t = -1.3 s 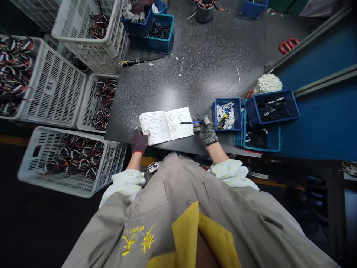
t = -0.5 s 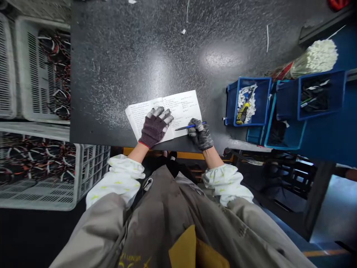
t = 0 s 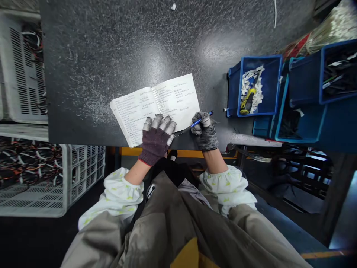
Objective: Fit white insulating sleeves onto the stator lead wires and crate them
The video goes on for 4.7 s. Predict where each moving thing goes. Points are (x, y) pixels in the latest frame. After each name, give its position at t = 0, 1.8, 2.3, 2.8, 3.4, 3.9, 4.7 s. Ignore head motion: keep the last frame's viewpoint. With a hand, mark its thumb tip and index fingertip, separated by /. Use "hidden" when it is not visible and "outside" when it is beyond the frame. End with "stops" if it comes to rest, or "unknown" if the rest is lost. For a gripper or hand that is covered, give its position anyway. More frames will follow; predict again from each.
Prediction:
blue pen: (197, 122) (198, 122) (187, 110) (189, 117) (191, 124) (193, 124) (187, 129)
left hand: (172, 136)/(175, 126) (168, 143)/(173, 133) (167, 141)/(176, 128) (164, 139)/(175, 127) (170, 142)/(174, 135) (168, 142)/(173, 135) (168, 144)/(173, 136)
right hand: (199, 110)/(197, 117) (186, 116)/(186, 121) (181, 106)/(177, 101) unknown

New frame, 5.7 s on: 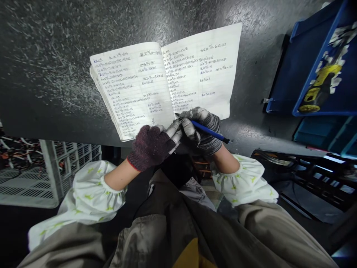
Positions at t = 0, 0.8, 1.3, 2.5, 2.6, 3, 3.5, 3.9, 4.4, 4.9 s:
blue pen: (202, 128) (209, 126) (203, 129) (210, 124) (208, 126) (207, 127) (205, 127) (205, 128) stops
right hand: (181, 121)/(177, 117) (186, 119)/(184, 116) (183, 121)/(181, 119) (187, 117)/(186, 113) (186, 119)/(184, 115) stops

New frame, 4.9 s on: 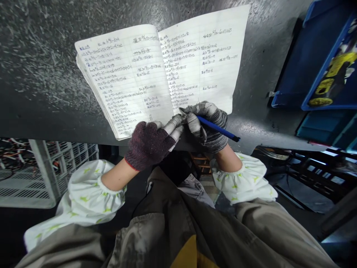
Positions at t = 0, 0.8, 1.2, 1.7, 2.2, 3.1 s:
blue pen: (210, 124) (210, 125) (217, 123) (212, 124) (214, 124) (230, 119)
left hand: (174, 142)/(179, 128) (175, 144)/(181, 127) (175, 146)/(182, 128) (177, 140)/(178, 128) (177, 139)/(168, 129) (172, 141)/(176, 130)
right hand: (187, 117)/(184, 112) (190, 117)/(185, 111) (193, 114)/(189, 108) (191, 116)/(187, 110) (192, 116)/(188, 110) (215, 107)/(209, 98)

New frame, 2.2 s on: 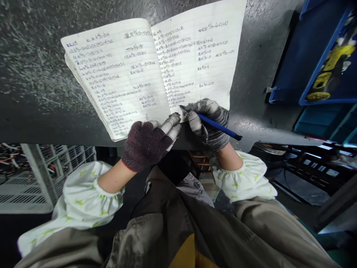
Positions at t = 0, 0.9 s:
blue pen: (211, 122) (227, 116)
left hand: (175, 138)/(165, 128) (169, 140)/(174, 129)
right hand: (189, 115)/(185, 109) (212, 105)/(206, 95)

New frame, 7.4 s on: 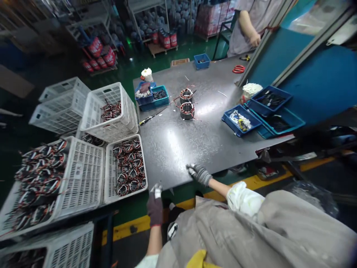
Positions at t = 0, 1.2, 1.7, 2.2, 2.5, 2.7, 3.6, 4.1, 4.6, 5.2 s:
copper-wound stator with lead wires: (187, 111) (172, 131) (169, 151) (177, 143) (178, 146) (179, 144) (185, 141) stops
copper-wound stator with lead wires: (186, 96) (186, 96) (191, 113) (197, 133) (197, 134) (202, 134) stops
green and black marker: hidden hidden hidden hidden hidden hidden (230, 120) (213, 138) (208, 128) (220, 129)
left hand: (159, 186)/(160, 182) (180, 134)/(174, 133) (180, 152)/(174, 151) (188, 149)/(178, 144) (190, 150)/(183, 150) (191, 150)/(183, 146) (210, 142)/(206, 136) (209, 152)/(206, 158) (169, 163)/(165, 164) (198, 149)/(192, 148)
right hand: (189, 170)/(185, 167) (202, 130)/(198, 129) unknown

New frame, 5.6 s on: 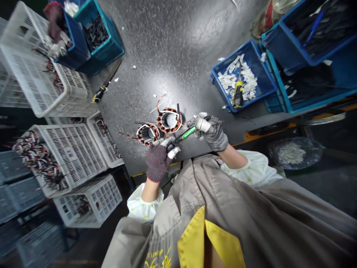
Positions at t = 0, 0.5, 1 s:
green and black marker: (188, 133) (205, 130) (342, 20)
left hand: (177, 147)/(171, 138) (178, 145)/(178, 140) (164, 137)/(157, 131)
right hand: (191, 119)/(190, 127) (204, 125)/(200, 129) (208, 100)/(204, 98)

